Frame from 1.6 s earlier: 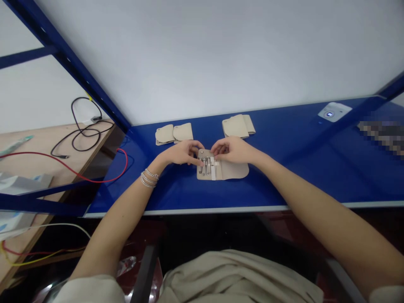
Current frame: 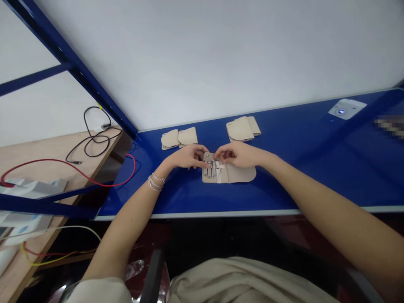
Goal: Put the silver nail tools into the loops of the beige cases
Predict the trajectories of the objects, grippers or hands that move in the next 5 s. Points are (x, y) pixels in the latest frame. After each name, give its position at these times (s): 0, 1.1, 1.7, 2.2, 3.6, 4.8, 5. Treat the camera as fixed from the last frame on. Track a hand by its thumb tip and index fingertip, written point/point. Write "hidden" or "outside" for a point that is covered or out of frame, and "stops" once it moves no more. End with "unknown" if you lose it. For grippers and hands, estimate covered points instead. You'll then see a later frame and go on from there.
bunch of silver nail tools: (213, 169) (213, 169) (213, 169) (213, 169) (209, 164) (222, 151) (220, 154)
left hand: (212, 168)/(210, 158) (211, 167)/(212, 161) (208, 170)/(208, 166) (208, 169)/(208, 166) (208, 161)/(209, 156) (210, 167)/(212, 159) (211, 169)/(211, 160)
right hand: (227, 162)/(215, 161) (221, 163)/(212, 160) (231, 144)/(224, 139) (223, 153)/(219, 150) (219, 155)/(216, 150) (226, 144)/(227, 141) (216, 159)/(214, 155)

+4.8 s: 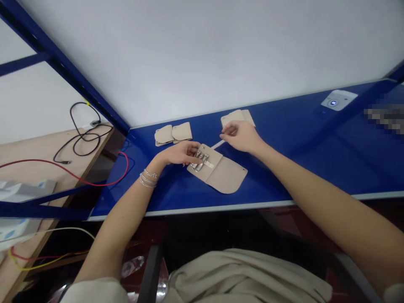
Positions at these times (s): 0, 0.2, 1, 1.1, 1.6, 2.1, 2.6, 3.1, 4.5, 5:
open beige manicure case: (217, 168) (217, 168) (217, 169) (218, 170) (216, 170) (215, 172) (214, 172) (214, 172) (215, 176) (214, 178)
right hand: (221, 139)/(222, 136) (211, 154)/(209, 150) (209, 160)/(205, 155) (209, 159)/(205, 155) (212, 152)/(209, 148) (212, 154)/(206, 150) (212, 156)/(206, 151) (214, 149)/(210, 146) (210, 155)/(205, 150) (208, 155)/(203, 153)

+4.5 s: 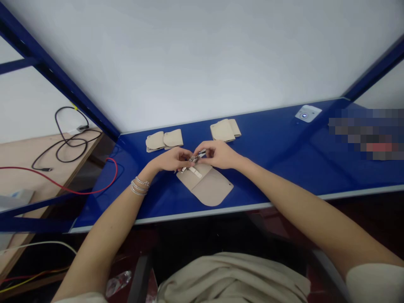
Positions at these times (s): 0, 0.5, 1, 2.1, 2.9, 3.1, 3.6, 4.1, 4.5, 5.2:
bunch of silver nail tools: (201, 155) (201, 156) (203, 153) (202, 150) (207, 147) (206, 148) (202, 156) (203, 154) (202, 153) (205, 148)
right hand: (200, 161)/(195, 157) (199, 161)/(193, 159) (202, 159)/(195, 158) (206, 148)/(201, 146) (213, 145)/(206, 142) (211, 145)/(205, 142) (198, 162)/(192, 158) (201, 159)/(194, 156) (202, 157)/(195, 155) (210, 146)/(204, 142)

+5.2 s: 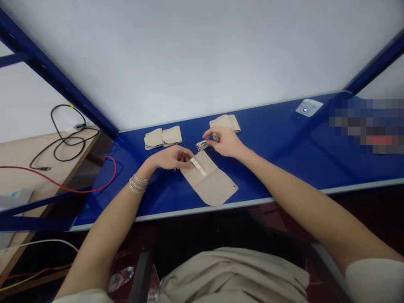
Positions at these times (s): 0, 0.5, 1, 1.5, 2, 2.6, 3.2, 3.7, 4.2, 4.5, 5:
open beige manicure case: (208, 178) (209, 179) (208, 171) (207, 162) (209, 161) (209, 162) (208, 163) stops
left hand: (194, 169)/(196, 164) (194, 168)/(195, 164) (194, 162)/(192, 161) (192, 160)/(192, 155) (195, 156)/(192, 158) (195, 157)/(191, 160) (193, 159)/(188, 161) (197, 160)/(190, 161) (194, 161)/(189, 162) (194, 160)/(188, 161) (197, 162)/(189, 162)
right hand: (210, 142)/(203, 138) (211, 139)/(204, 135) (204, 139)/(202, 138) (203, 146)/(201, 142) (204, 145)/(202, 142) (203, 147)/(201, 143) (202, 148)/(200, 144) stops

